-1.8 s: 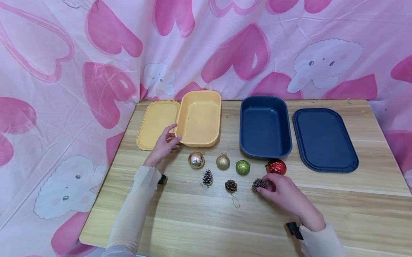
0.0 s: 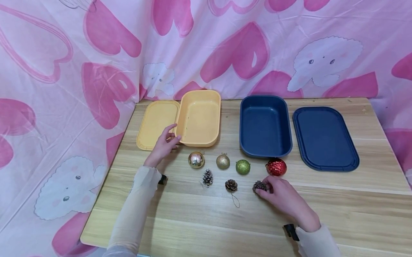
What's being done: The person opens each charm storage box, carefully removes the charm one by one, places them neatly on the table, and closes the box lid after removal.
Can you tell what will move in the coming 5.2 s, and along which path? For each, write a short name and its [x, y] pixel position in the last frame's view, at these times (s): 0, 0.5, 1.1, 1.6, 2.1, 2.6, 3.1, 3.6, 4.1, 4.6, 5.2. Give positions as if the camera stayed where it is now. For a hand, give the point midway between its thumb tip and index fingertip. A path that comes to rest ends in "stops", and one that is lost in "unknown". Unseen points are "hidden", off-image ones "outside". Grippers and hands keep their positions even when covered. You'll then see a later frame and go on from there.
right hand: [261, 191] [261, 192] [263, 191] [268, 187] [291, 172] [328, 162] [362, 167] [365, 168] [365, 170] [368, 164] [366, 155]

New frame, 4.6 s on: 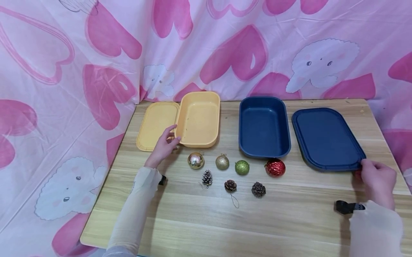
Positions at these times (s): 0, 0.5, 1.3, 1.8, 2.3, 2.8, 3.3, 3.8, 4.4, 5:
dark blue box lid: [328, 139] [327, 134] [323, 131] [320, 129] [315, 128] [310, 129] [304, 123] [292, 128] [283, 129] [269, 129]
right hand: [366, 164] [364, 155] unknown

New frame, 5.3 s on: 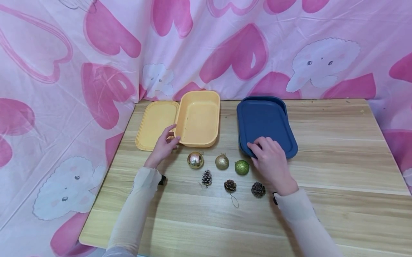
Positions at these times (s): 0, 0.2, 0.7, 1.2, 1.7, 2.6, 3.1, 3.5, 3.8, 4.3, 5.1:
right hand: [252, 148] [250, 151] [247, 157] [249, 155] [247, 153] [246, 148] [245, 148] [247, 147] stops

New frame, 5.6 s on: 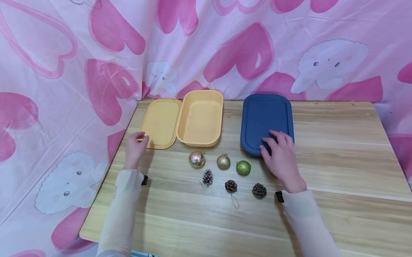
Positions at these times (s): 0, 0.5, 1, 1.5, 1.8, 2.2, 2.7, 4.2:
yellow box lid: [161, 124] [161, 124] [160, 124] [159, 128] [158, 126] [159, 124] [158, 118] [167, 108]
left hand: [145, 134] [137, 142] [140, 146] [139, 146] [136, 139] [138, 136] [137, 133] [157, 128]
right hand: [264, 144] [298, 139] stops

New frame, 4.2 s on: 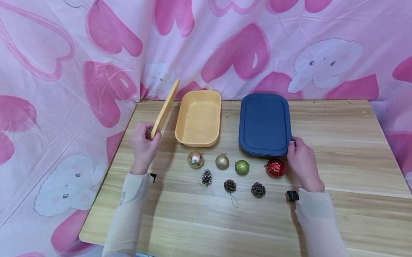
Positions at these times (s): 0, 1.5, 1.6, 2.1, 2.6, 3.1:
yellow box lid: [165, 109] [195, 114] [196, 114] [197, 116] [198, 117] hidden
left hand: [156, 129] [202, 132] [203, 132] [210, 137] [212, 140] unknown

